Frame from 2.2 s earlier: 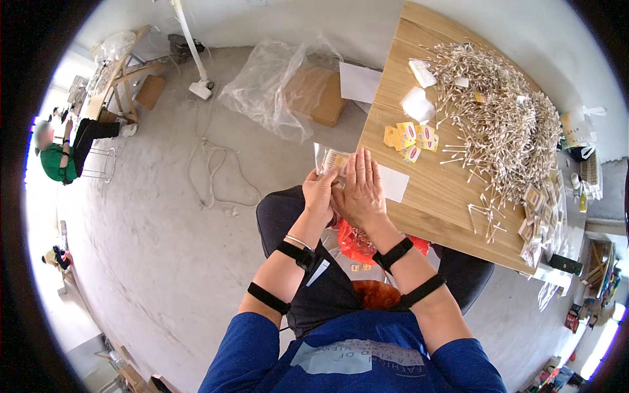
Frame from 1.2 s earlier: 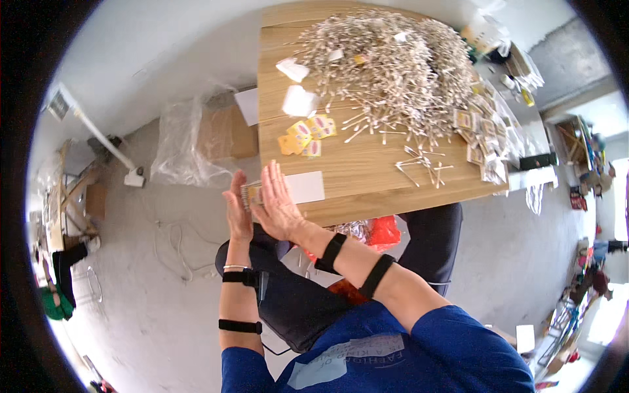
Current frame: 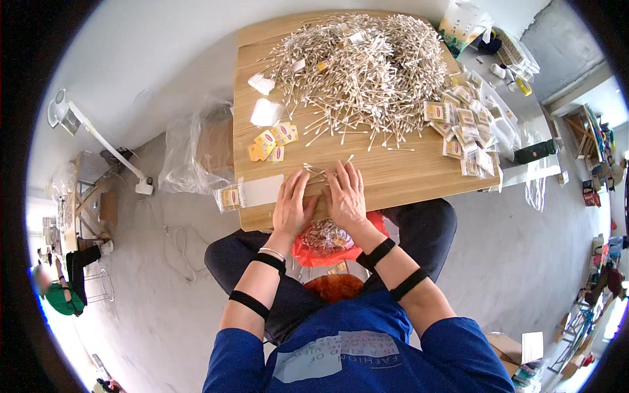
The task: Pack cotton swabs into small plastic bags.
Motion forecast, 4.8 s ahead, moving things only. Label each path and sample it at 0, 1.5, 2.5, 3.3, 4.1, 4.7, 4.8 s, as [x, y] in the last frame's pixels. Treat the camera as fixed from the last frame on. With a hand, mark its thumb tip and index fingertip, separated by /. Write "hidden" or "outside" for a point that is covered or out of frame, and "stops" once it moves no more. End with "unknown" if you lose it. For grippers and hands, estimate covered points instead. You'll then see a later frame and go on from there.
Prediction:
left hand: [313, 198]/[307, 174] [316, 197]/[305, 172] [290, 192]/[284, 171] [310, 195]/[310, 190] [310, 196]/[307, 177] [306, 195]/[292, 171] [306, 195]/[292, 171]
right hand: [328, 190]/[332, 169] [369, 155]/[367, 151] [343, 174]/[348, 167] [346, 185]/[346, 182] [329, 201]/[324, 193] [326, 172]/[326, 169] [325, 173]/[324, 170]

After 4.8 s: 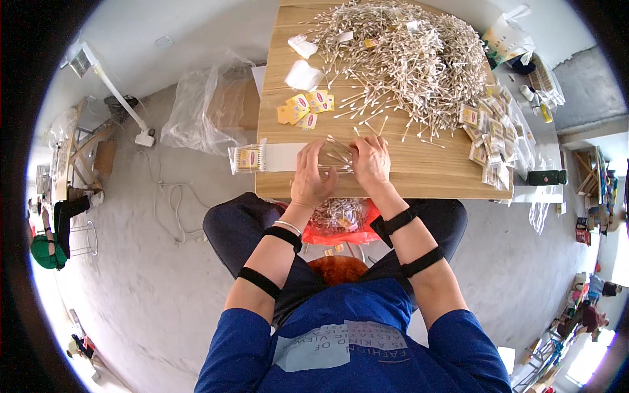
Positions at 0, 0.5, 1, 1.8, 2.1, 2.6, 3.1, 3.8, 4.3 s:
small bunch of cotton swabs: [338, 157] [335, 158] [339, 158] [347, 166] [345, 165] [342, 166] [339, 165] [324, 158] [330, 157]
left hand: [330, 169]/[322, 141] [330, 170]/[325, 142] [325, 168]/[321, 141] [339, 174]/[340, 154] [339, 172]/[338, 155] [336, 172]/[335, 155] [339, 172]/[336, 153] [322, 166]/[316, 138] [323, 166]/[317, 139]
right hand: [353, 150]/[353, 147] [347, 155]/[349, 150] [353, 189]/[351, 182] [372, 172]/[367, 157] [377, 173]/[373, 165] [363, 170]/[362, 164] [367, 163]/[368, 157] [339, 154]/[338, 148] [342, 149]/[342, 143]

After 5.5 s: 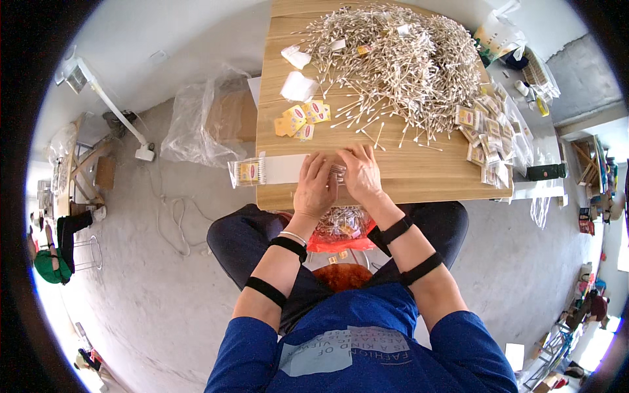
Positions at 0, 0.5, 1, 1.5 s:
left hand: [332, 175]/[331, 159] [333, 173]/[331, 159] [312, 165]/[306, 147] [306, 162]/[303, 146]
right hand: [347, 167]/[339, 153] [374, 199]/[367, 179] [365, 191]/[365, 185] [350, 195]/[364, 161]

